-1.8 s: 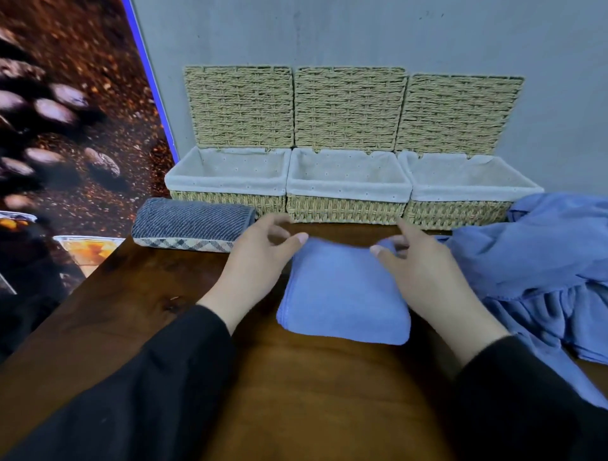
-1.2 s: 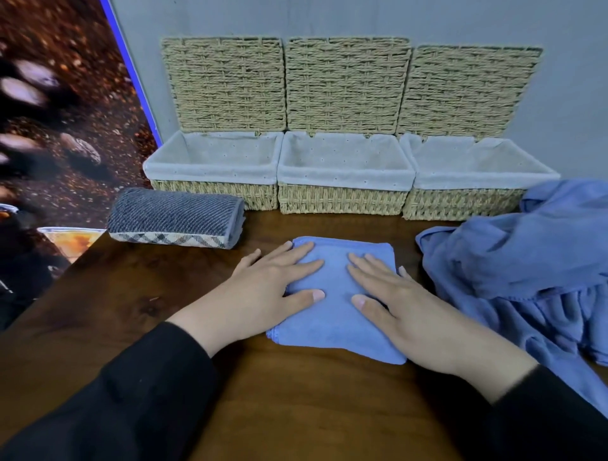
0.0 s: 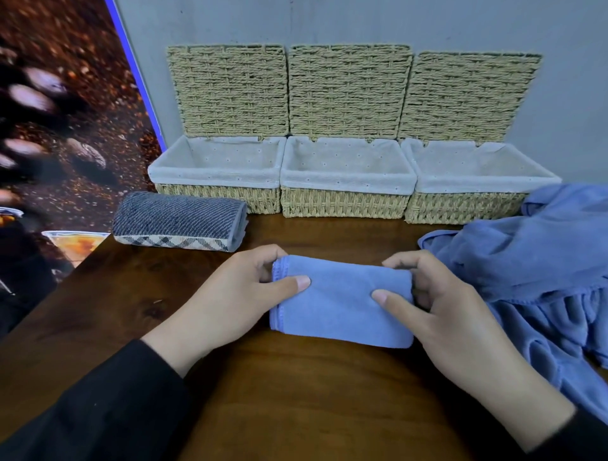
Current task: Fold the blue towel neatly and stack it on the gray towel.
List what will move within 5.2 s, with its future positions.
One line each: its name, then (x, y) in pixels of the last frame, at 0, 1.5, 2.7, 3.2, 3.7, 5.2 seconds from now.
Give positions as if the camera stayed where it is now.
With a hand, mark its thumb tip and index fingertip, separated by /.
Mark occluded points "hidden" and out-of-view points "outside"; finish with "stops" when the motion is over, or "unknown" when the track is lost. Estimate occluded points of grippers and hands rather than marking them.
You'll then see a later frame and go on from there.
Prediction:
blue towel: (342, 301) (320, 299) (130, 279) (116, 286) stops
blue towel: hidden hidden hidden hidden (592, 263) (337, 267)
left hand: (309, 279)/(294, 284) (301, 298)/(288, 246) (139, 266)/(146, 258) (202, 269)/(222, 246) (420, 321)/(418, 265) (296, 285)/(303, 237)
right hand: (375, 294)/(382, 272) (354, 289)/(365, 258) (141, 299)/(152, 257) (228, 288)/(228, 262) (520, 269)/(534, 228) (379, 255)/(384, 253)

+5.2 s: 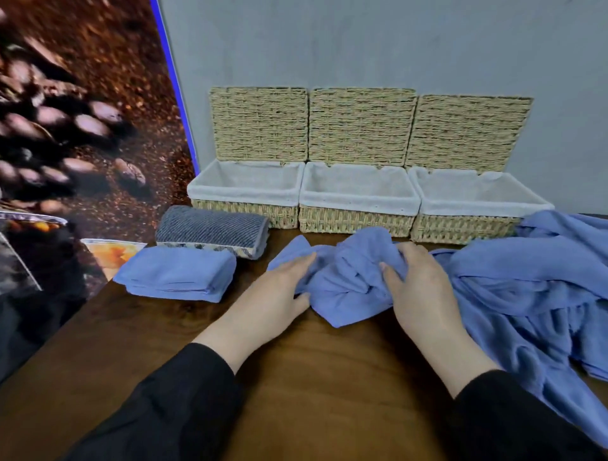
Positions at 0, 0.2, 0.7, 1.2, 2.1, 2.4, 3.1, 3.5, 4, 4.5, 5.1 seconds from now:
blue towel: (348, 276) (352, 274) (348, 295) (343, 302) (370, 262) (395, 130) (363, 339) (345, 296) (346, 316) (351, 304) (342, 290)
left hand: (311, 290)/(318, 248) (303, 267)/(304, 272) (298, 278)/(312, 270) (325, 258)/(319, 277) (185, 145)/(203, 159) outside (239, 210)/(204, 235) (294, 181)/(293, 170) (307, 319)/(305, 310) (297, 233)/(291, 240) (333, 312)/(337, 292)
right hand: (385, 267)/(389, 265) (396, 257)/(402, 219) (372, 259)/(366, 265) (333, 280)/(345, 288) (538, 133)/(580, 197) unknown

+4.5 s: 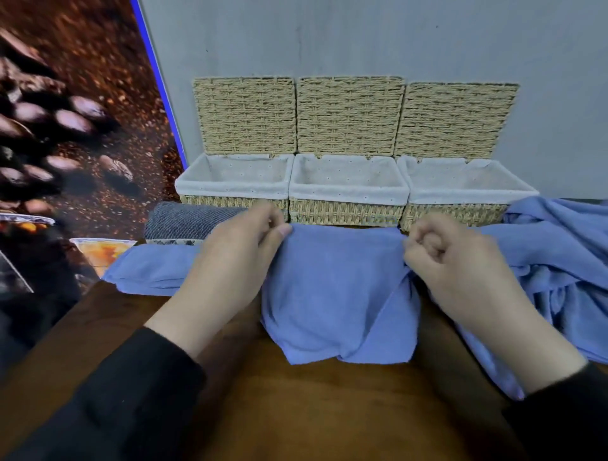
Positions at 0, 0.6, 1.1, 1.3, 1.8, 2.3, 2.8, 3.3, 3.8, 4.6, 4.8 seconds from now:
blue towel: (340, 295) (332, 281) (331, 277) (329, 278) (331, 280) (334, 269) (342, 261) (345, 277) (340, 279) (350, 322) (344, 198)
left hand: (285, 226)/(279, 234) (324, 303)/(327, 283) (270, 235)/(274, 221) (322, 284)/(316, 268) (320, 259)/(321, 264) (334, 255)/(324, 263) (350, 294)/(334, 303) (300, 274)/(299, 274) (257, 215)/(256, 228) (240, 253)/(246, 271) (218, 85)/(239, 100)
right hand: (407, 249)/(413, 257) (345, 311)/(338, 285) (403, 261)/(399, 246) (358, 279)/(348, 250) (327, 293)/(329, 263) (353, 257)/(358, 249) (379, 233)/(385, 235) (393, 247)/(400, 263) (401, 309)/(465, 312) (461, 282)/(492, 312) (520, 93)/(495, 126)

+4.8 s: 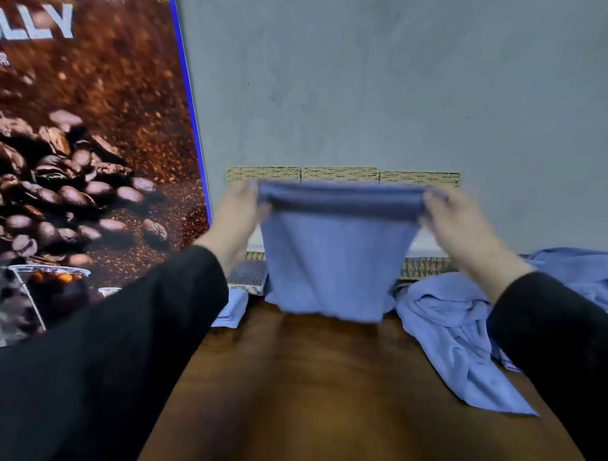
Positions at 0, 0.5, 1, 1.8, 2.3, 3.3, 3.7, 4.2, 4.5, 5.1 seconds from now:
blue towel: (334, 252) (334, 299) (337, 366) (337, 374) (338, 366) (333, 366) (334, 351) (336, 365) (338, 350) (339, 362)
left hand: (259, 187)/(270, 194) (263, 311)/(262, 328) (262, 369)/(260, 390) (314, 300)/(317, 277) (324, 303)/(306, 320) (318, 311)/(323, 294) (318, 287)/(315, 290) (322, 329)/(325, 306) (316, 310)/(308, 297) (328, 314)/(294, 322)
right hand: (424, 197)/(415, 213) (416, 337)/(404, 339) (403, 394)/(412, 407) (350, 299)/(354, 303) (347, 307)/(345, 296) (339, 317)/(335, 301) (346, 295)/(351, 294) (337, 334)/(338, 323) (356, 290)/(363, 290) (349, 299)/(361, 323)

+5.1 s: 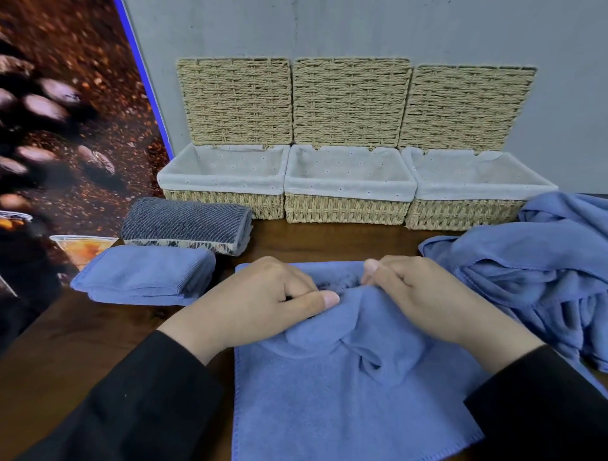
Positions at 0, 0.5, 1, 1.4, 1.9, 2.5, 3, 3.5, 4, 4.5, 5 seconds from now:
blue towel: (350, 366) (352, 369) (352, 359) (356, 325) (346, 271) (341, 336) (341, 352) (346, 359) (287, 398) (262, 391) (283, 366)
left hand: (334, 294)/(279, 307) (331, 330)/(324, 312) (299, 271)/(286, 278) (248, 171)/(242, 166) (218, 55)/(249, 42) (249, 346)/(249, 357) (239, 444)/(233, 450) outside/(258, 447) (322, 458)/outside (191, 355)/outside outside
right hand: (366, 266)/(380, 298) (373, 276)/(377, 283) (385, 238)/(392, 241) (430, 193)/(455, 196) (530, 19)/(530, 23) (426, 391)/(444, 398) (489, 441)/outside outside outside (402, 389)/(407, 415) outside

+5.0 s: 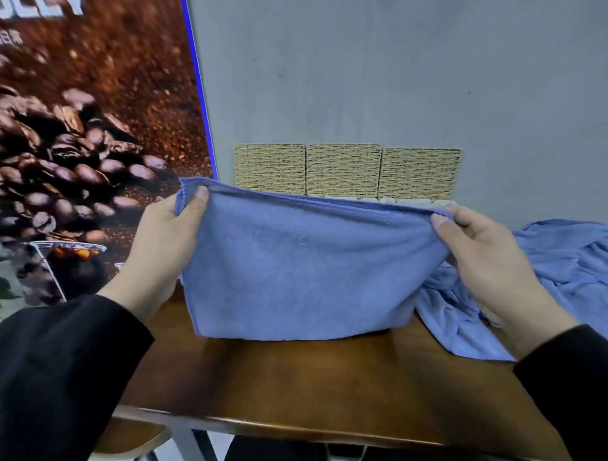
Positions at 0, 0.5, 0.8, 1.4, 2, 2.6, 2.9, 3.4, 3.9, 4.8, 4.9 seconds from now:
blue towel: (309, 266) (289, 286) (307, 276) (325, 306) (317, 336) stops
left hand: (199, 185)/(205, 214) (189, 181)/(204, 205) (188, 181)/(211, 192) (223, 191)/(237, 209) (323, 330)/(322, 303) (370, 358)/(364, 324) (369, 357)/(364, 325) (368, 358)/(364, 327) (369, 358)/(364, 327) (407, 374)/(399, 356) (406, 380)/(406, 366)
right hand: (433, 214)/(427, 231) (434, 259)/(455, 277) (429, 209)/(452, 211) (433, 190)/(437, 177) (349, 329)/(337, 313) (401, 396)/(407, 387) (387, 385)/(403, 385) (428, 365)/(402, 349) (397, 374)/(397, 363) (417, 368)/(417, 374) (420, 363)/(424, 379)

